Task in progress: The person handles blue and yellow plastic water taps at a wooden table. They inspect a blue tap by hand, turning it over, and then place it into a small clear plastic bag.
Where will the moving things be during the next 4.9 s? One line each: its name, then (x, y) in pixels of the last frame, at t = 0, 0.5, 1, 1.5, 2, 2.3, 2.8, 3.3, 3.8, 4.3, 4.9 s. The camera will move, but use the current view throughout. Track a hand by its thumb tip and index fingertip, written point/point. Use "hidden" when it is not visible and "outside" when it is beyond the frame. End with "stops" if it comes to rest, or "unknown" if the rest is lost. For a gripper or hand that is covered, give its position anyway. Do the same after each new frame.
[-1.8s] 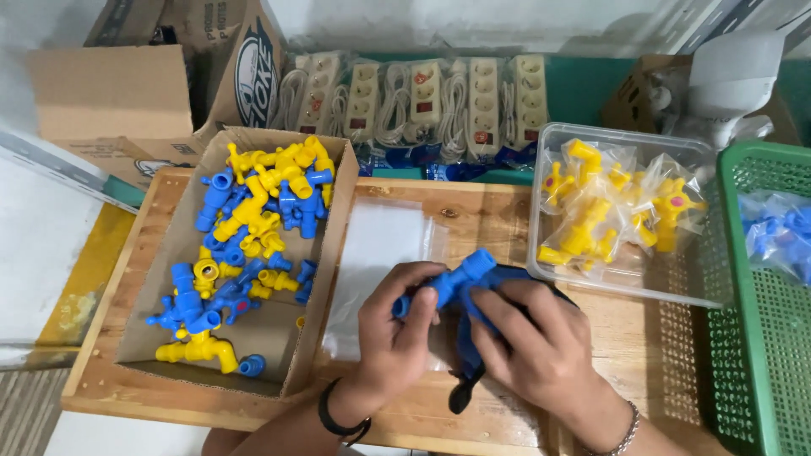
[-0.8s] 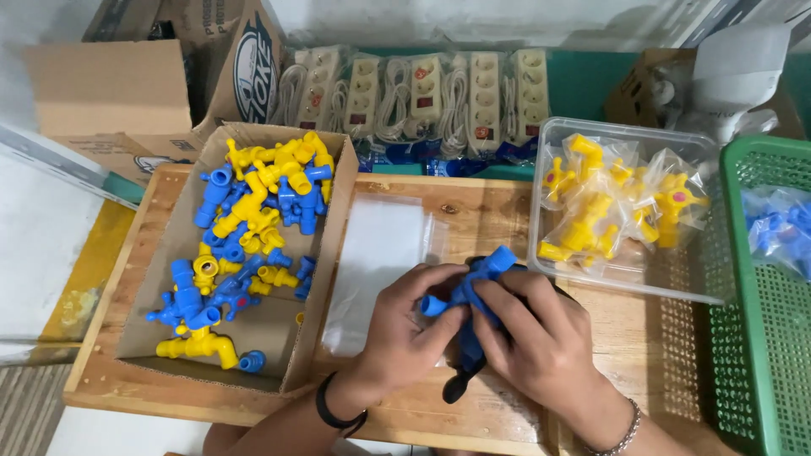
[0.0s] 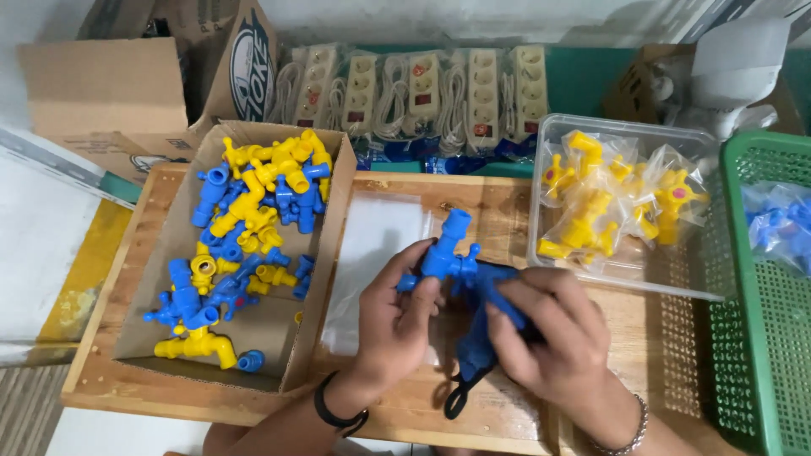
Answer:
blue plastic water tap: (441, 258) (452, 273) (459, 277) (467, 279) (464, 281) (467, 283) (457, 279) (448, 267) (448, 264) (451, 276) (454, 275)
blue cloth with black trim: (487, 319) (484, 326) (484, 325) (481, 323) (480, 317) (485, 316) (488, 318) (482, 325) (479, 316) (479, 324) (473, 333)
left hand: (435, 279)/(433, 245) (443, 297)/(452, 257) (447, 304)/(444, 264) (455, 311)/(452, 267) (455, 316)/(449, 269) (459, 315)/(454, 270) (445, 308)/(442, 266) (448, 297)/(467, 289) (447, 291)/(460, 299) (444, 299)/(469, 264) (439, 285)/(470, 273)
right hand: (495, 309)/(502, 286) (503, 297)/(501, 274) (488, 317)/(482, 292) (498, 301)/(497, 276) (497, 303)/(502, 282) (488, 300)/(502, 286) (496, 292)/(503, 276) (499, 302)/(504, 279) (483, 304)/(482, 284) (500, 303)/(503, 281) (490, 311)/(495, 286)

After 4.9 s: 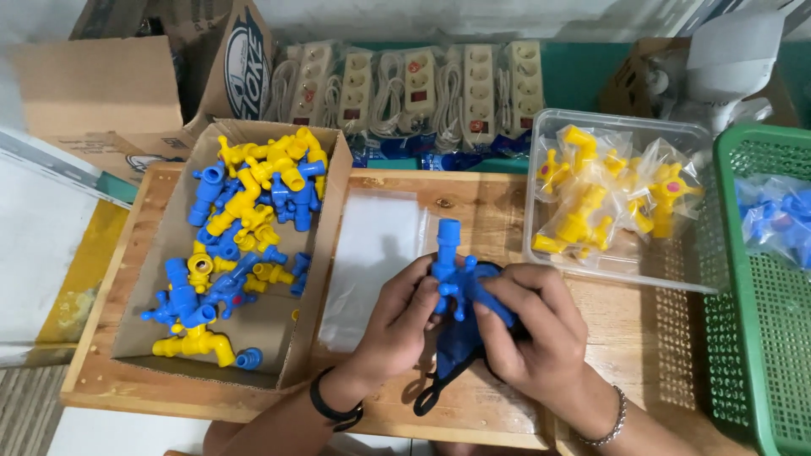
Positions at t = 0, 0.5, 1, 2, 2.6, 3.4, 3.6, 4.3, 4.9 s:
left hand: (433, 281)/(465, 268) (430, 278)/(464, 267) (437, 282)/(465, 271) (443, 288)/(465, 275) (442, 288)/(459, 266) (445, 294)/(461, 268) (443, 293)/(460, 270) (440, 285)/(459, 269) (448, 294)/(464, 268)
right hand: (483, 305)/(488, 280) (474, 314)/(474, 292) (481, 305)/(486, 286) (479, 311)/(477, 292) (475, 310)/(475, 289) (492, 306)/(494, 290) (491, 302)/(494, 283) (469, 327)/(470, 304) (499, 291)/(503, 277)

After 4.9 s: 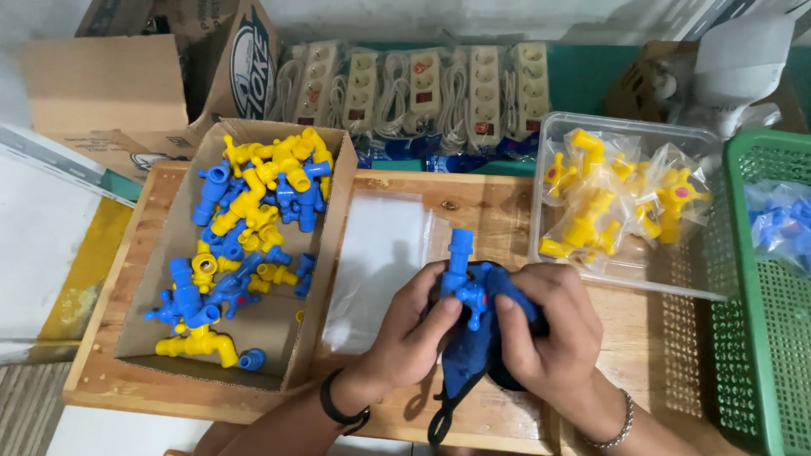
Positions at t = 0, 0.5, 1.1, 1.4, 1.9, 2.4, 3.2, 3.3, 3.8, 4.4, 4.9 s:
left hand: (455, 297)/(470, 272) (450, 280)/(475, 280) (450, 286)/(466, 292) (447, 286)/(460, 296) (455, 289)/(465, 269) (457, 304)/(471, 271) (442, 304)/(457, 276) (439, 300)/(459, 275) (457, 301)/(468, 284) (450, 287)/(463, 272) (438, 289)/(455, 284)
right hand: (507, 296)/(511, 282) (479, 322)/(479, 303) (483, 310)/(489, 292) (485, 302)/(496, 288) (479, 319)/(479, 292) (511, 269)/(503, 262) (499, 300)/(493, 275) (494, 305)/(496, 284) (504, 295)/(510, 280) (496, 311)/(495, 290) (479, 314)/(475, 291)

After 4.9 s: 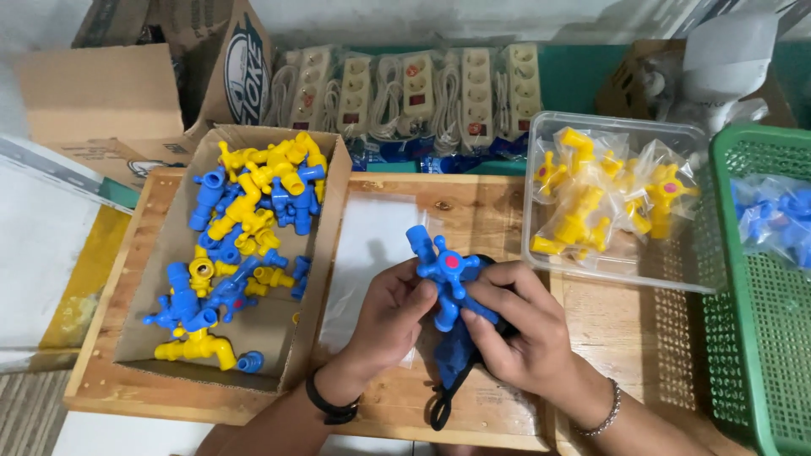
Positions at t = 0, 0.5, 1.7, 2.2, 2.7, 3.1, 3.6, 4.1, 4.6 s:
blue cloth with black trim: (463, 337) (457, 335) (468, 321) (462, 327) (478, 303) (478, 311) (475, 298) (475, 301) (479, 308)
left hand: (429, 288)/(447, 283) (426, 285)/(437, 279) (454, 311)/(461, 285) (449, 293)/(462, 261) (454, 298)/(456, 263) (452, 287)/(459, 264) (451, 283)/(460, 258) (452, 293)/(445, 266) (416, 299)/(444, 270)
right hand: (469, 311)/(465, 288) (471, 301)/(469, 277) (482, 299)/(482, 275) (461, 316)/(459, 293) (506, 283)/(516, 270) (501, 283)/(499, 256) (486, 288)/(490, 271) (472, 292)/(471, 268) (444, 332)/(438, 306)

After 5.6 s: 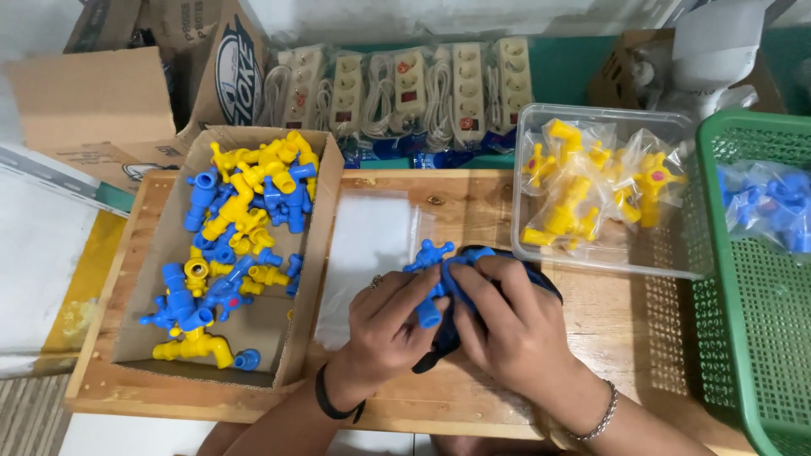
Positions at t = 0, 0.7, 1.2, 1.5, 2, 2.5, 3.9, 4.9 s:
blue plastic water tap: (437, 276) (439, 269) (438, 270) (421, 259) (435, 263) (439, 265) (369, 276) (361, 273)
blue cloth with black trim: (469, 294) (481, 292) (451, 309) (450, 297) (451, 305) (460, 295) (487, 300) (487, 300)
left hand: (443, 301)/(437, 269) (419, 286)/(413, 266) (425, 283)/(410, 290) (404, 268)/(397, 277) (427, 282)/(425, 266) (431, 287)/(421, 271) (360, 290)/(349, 289) (352, 283)/(343, 283)
right hand: (461, 294)/(458, 266) (444, 310)/(444, 290) (463, 283)/(464, 267) (464, 279)/(460, 266) (450, 299)/(448, 279) (468, 276)/(463, 256) (442, 319)/(439, 312) (379, 319)/(386, 318)

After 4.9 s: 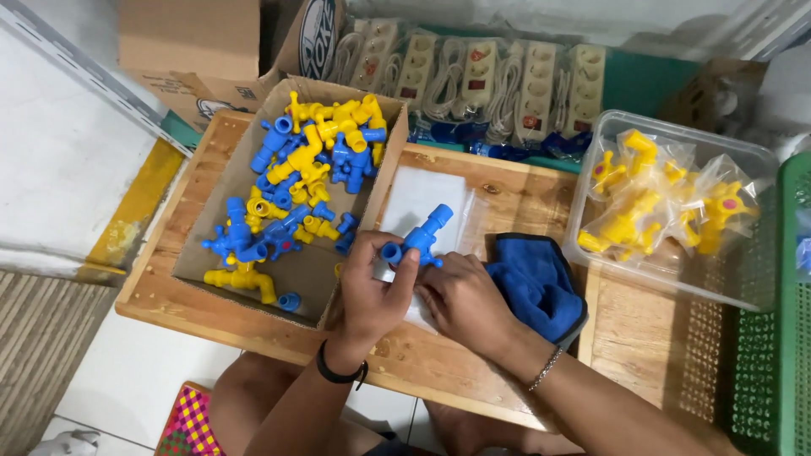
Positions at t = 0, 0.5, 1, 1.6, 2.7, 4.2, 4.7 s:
blue plastic water tap: (419, 239) (416, 236) (417, 235) (417, 232) (460, 277) (531, 237) (538, 236)
small clear plastic bag: (424, 260) (424, 260) (427, 265) (427, 264) (442, 254) (445, 286) (460, 286)
left hand: (409, 247)/(400, 246) (407, 245)/(398, 241) (408, 246)/(399, 242) (409, 243)/(399, 236) (443, 278)/(436, 265) (459, 245)/(457, 251) (484, 262)/(477, 255)
right hand: (417, 290)/(423, 291) (423, 302)/(425, 287) (420, 295)/(426, 295) (432, 289)/(434, 291) (470, 240)/(461, 243) (558, 224)/(542, 212) (540, 227)/(543, 228)

